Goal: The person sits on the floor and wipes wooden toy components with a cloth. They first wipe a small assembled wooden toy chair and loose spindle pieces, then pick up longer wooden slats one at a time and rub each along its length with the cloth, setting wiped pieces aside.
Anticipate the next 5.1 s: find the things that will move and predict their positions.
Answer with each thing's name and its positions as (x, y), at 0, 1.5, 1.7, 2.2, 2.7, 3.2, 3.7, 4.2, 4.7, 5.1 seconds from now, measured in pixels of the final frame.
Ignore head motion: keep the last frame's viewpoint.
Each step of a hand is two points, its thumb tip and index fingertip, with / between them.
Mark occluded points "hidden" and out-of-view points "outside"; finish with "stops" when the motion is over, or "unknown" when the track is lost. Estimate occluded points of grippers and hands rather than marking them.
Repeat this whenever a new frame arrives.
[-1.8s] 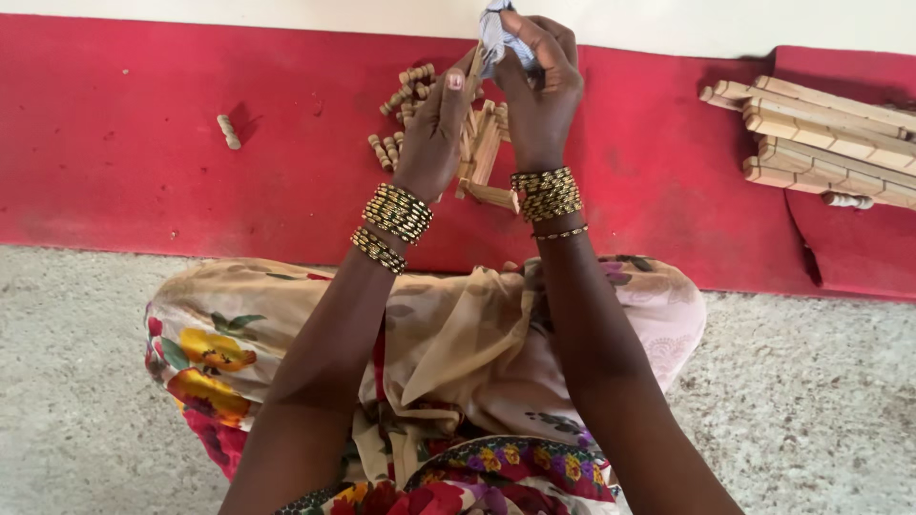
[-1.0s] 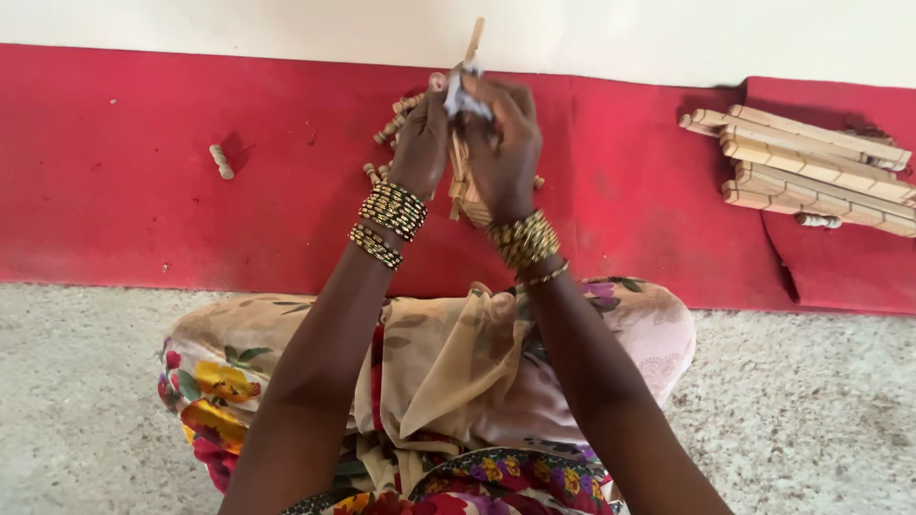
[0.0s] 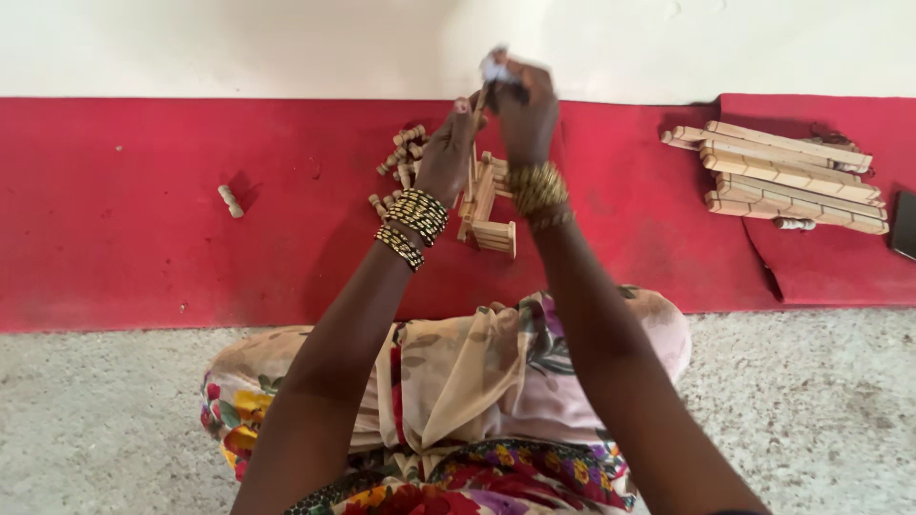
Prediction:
wooden toy cart with T-shaped yoke: (481, 186) (470, 189) (461, 182) (464, 182) (458, 185) (484, 175) (465, 189) (460, 173) stops
small pale blue cloth: (497, 72) (476, 155) (475, 146) (472, 125) (463, 160) (468, 158) (472, 157) (483, 111) (473, 178) (461, 134)
left hand: (464, 100)/(476, 93) (463, 110)/(457, 87) (469, 113)/(447, 83) (451, 113)/(444, 86) (439, 115)/(419, 106) (485, 113)/(506, 119) (391, 136)/(418, 132) (458, 115)/(447, 89) (429, 103)/(443, 93) (432, 92)/(441, 81)
right hand: (499, 78)/(497, 63) (473, 144)/(476, 127) (459, 165)/(459, 157) (479, 111)/(481, 88) (465, 163)/(458, 150) (489, 142)/(497, 128) (482, 156)/(474, 147) (490, 110)/(482, 96) (465, 171)/(468, 152) (456, 135)/(460, 114)

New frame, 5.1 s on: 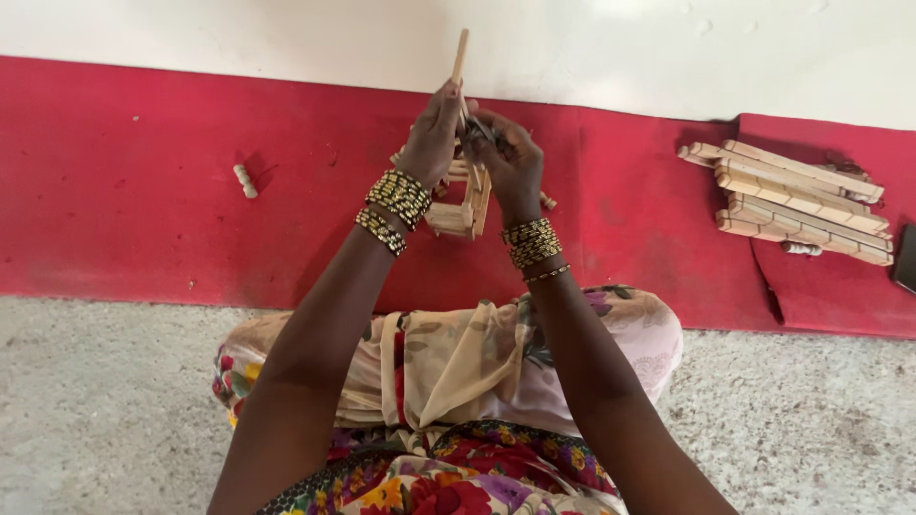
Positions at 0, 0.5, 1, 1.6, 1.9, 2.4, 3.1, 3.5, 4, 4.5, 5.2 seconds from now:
small pale blue cloth: (481, 133) (493, 150) hidden hidden hidden (477, 120) (463, 94) (466, 97) (474, 128) (475, 118) (458, 112)
left hand: (455, 89)/(464, 78) (467, 107)/(469, 91) (476, 114)/(486, 121) (457, 96)/(467, 111) (449, 86)/(465, 98) (445, 96)/(469, 106) (458, 119)/(479, 135) (454, 117)/(478, 133) (431, 78)/(484, 107) (459, 89)/(486, 100) (430, 106)/(443, 116)
right hand: (476, 134)/(482, 113) (495, 139)/(492, 126) (485, 165)/(491, 168) (484, 177)/(478, 174) (475, 201)/(465, 194) (481, 141)/(485, 124) (484, 91)/(473, 73) (476, 104)/(473, 89) (470, 135)/(476, 111) (475, 136)/(475, 112) (459, 131)/(466, 117)

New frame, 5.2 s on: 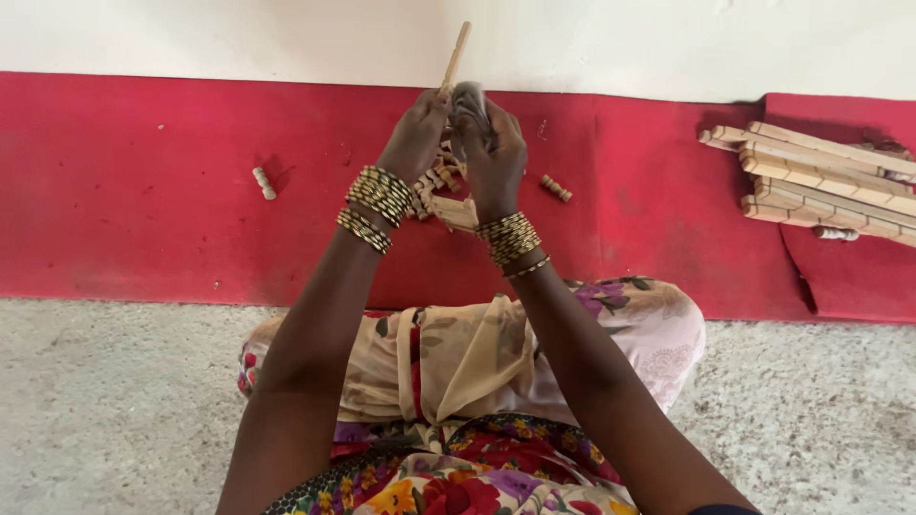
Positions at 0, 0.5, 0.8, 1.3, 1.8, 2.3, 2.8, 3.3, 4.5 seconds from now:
small pale blue cloth: (469, 106) (484, 133) (460, 106) (480, 125) (491, 153) (485, 154) (474, 127) (479, 135) (492, 197)
right hand: (471, 124)/(477, 110) (479, 133)/(484, 125) (466, 108)/(469, 91) (475, 129)/(481, 115) (482, 151)/(489, 145) (478, 152)/(485, 142) (466, 141)/(475, 124) (470, 141)/(479, 117) (483, 187)/(486, 190)

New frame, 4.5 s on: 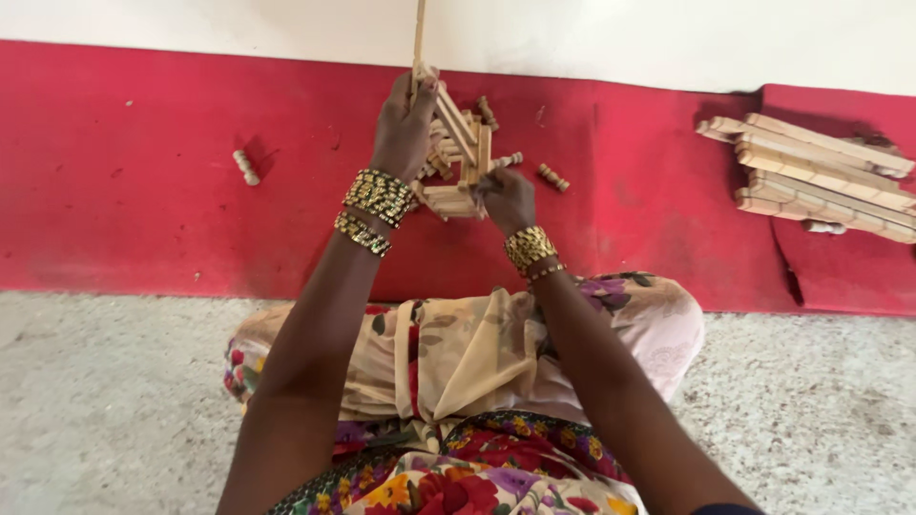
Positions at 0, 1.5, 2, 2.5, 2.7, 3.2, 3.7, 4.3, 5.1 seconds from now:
wooden toy cart with T-shaped yoke: (461, 154) (453, 149) (420, 197) (449, 179) (443, 173) (440, 178) (443, 177) (451, 176) (459, 206)
small pale blue cloth: (485, 185) (478, 165) (512, 185) (504, 195) (491, 194) (480, 202) (485, 204) (429, 203) (503, 166)
left hand: (428, 80)/(439, 80) (484, 156)/(435, 130) (396, 173)/(399, 180) (428, 149)/(421, 148) (420, 170)/(409, 183) (440, 200)/(434, 185) (434, 199)/(437, 184) (439, 194)/(439, 182) (450, 177)/(439, 151)
right hand: (477, 174)/(479, 177) (476, 149)/(464, 149) (516, 172)/(512, 162) (500, 185)/(494, 168) (490, 191)/(490, 174) (470, 196)/(469, 181) (474, 206)/(472, 196) (422, 211)/(425, 195) (502, 168)/(501, 162)

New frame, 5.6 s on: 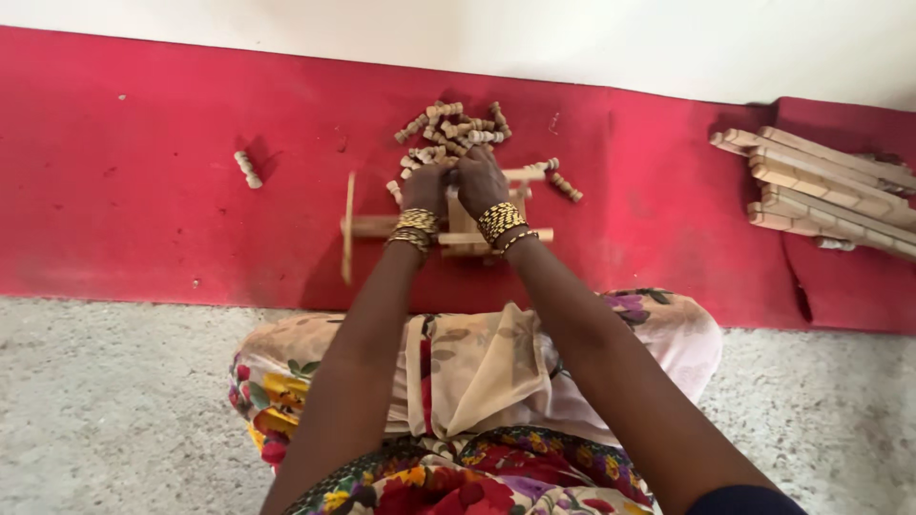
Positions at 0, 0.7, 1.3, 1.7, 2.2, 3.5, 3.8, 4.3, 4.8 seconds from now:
wooden toy cart with T-shaped yoke: (462, 215) (467, 220) (476, 219) (469, 217) (475, 199) (446, 179) (445, 177) (445, 175) (432, 171)
small pale blue cloth: (455, 175) (454, 177) (531, 179) (472, 182) (527, 172) (445, 131) (438, 154) (446, 128) (432, 102)
left hand: (454, 164)/(457, 163) (452, 176)/(454, 174) (454, 174)/(458, 168) (440, 177)/(424, 162) (381, 135)/(377, 151) (433, 95)/(446, 97) (426, 89)/(446, 97) (418, 96)/(439, 84) (393, 99)/(431, 92)
right hand: (450, 174)/(449, 174) (457, 176)/(455, 180) (535, 172)/(523, 168) (475, 175)/(466, 181) (528, 161)/(525, 146) (449, 137)/(447, 124) (436, 143)/(435, 137) (459, 146)/(465, 122) (439, 135)/(434, 109)

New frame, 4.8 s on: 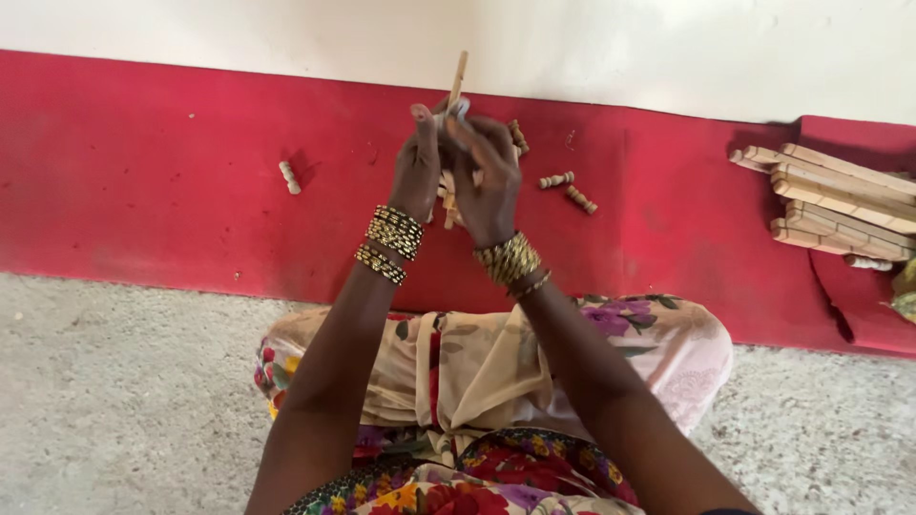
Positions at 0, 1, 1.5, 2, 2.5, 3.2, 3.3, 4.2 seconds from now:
small pale blue cloth: (454, 117) (450, 164) (451, 137) (446, 159) (447, 183) (443, 143) (440, 148) (459, 139)
left hand: (419, 114)/(455, 111) (404, 119)/(455, 101) (427, 117)/(448, 121) (427, 114)/(449, 115) (412, 114)/(429, 109) (420, 112)/(441, 113) (416, 115)/(436, 114) (411, 107)/(428, 90)
right hand: (460, 147)/(455, 123) (465, 179)/(455, 159) (450, 147)/(453, 131) (452, 149)/(449, 140) (448, 166)/(450, 166) (444, 136)/(442, 120) (439, 140)/(440, 128) (462, 150)/(472, 130)

